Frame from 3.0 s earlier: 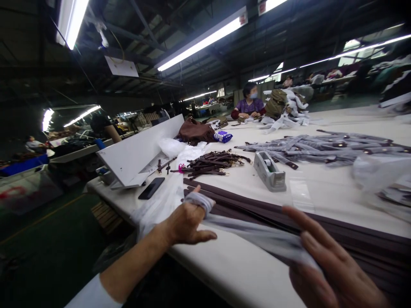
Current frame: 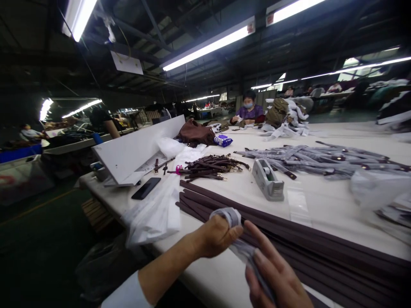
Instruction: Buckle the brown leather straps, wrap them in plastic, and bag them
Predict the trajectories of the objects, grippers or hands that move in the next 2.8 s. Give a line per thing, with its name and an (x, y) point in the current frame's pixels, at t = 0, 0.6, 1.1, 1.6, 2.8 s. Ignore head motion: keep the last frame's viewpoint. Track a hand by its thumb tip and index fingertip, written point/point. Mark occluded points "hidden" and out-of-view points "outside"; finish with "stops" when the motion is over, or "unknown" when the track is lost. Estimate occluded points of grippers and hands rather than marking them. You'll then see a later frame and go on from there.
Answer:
plastic-wrapped strap: (230, 224) (225, 231) (237, 219) (257, 272) (256, 270)
left hand: (244, 228)/(242, 240) (215, 226)/(224, 258) (246, 213)/(252, 228) outside (262, 294)/(266, 279)

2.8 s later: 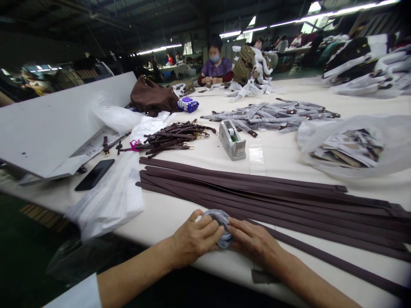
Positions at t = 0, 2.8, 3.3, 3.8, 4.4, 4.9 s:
plastic-wrapped strap: (217, 228) hidden hidden (220, 186) (206, 190) (205, 190)
small paper strip: hidden hidden (365, 128) (264, 175) (219, 190) (218, 189)
right hand: (233, 241)/(226, 230) (324, 153)/(326, 153) (354, 130)/(355, 133) (285, 174)/(274, 170) (243, 198)/(229, 188) (238, 193)/(226, 184)

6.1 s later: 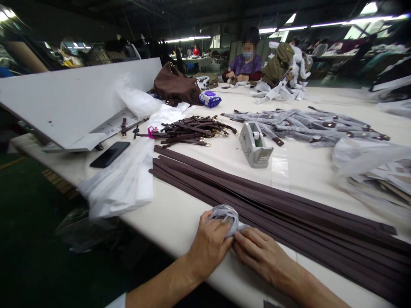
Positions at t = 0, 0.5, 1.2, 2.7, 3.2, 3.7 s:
small paper strip: (241, 227) (238, 222) (233, 239) hidden hidden (233, 233)
left hand: (234, 235)/(235, 235) (229, 237)/(232, 211) (231, 243)/(230, 211) unknown
right hand: (243, 252)/(233, 248) (240, 243)/(234, 244) (238, 238)/(237, 243) unknown

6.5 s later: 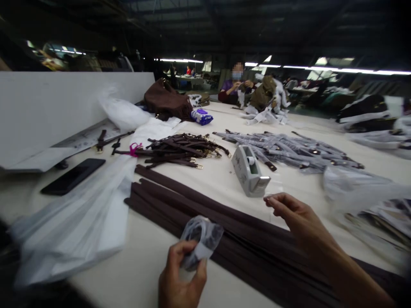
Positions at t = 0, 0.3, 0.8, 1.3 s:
plastic-wrapped strap: hidden (211, 245) (213, 259) (213, 249)
small paper strip: hidden (214, 258) (217, 275) (218, 263)
piece of clear tape: (266, 202) (227, 277) (227, 287) (229, 289)
right hand: (264, 204)/(265, 209) (229, 290)/(240, 297) (231, 302)/outside (233, 299)/outside

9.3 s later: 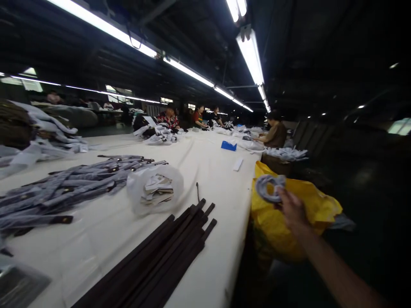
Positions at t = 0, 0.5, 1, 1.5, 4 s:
long brown leather strap: hidden hidden (125, 279) (146, 252) hidden
right hand: (282, 186)/(278, 196) (206, 211)/(202, 206) (168, 237)/(168, 235) (165, 237)/(166, 243) unknown

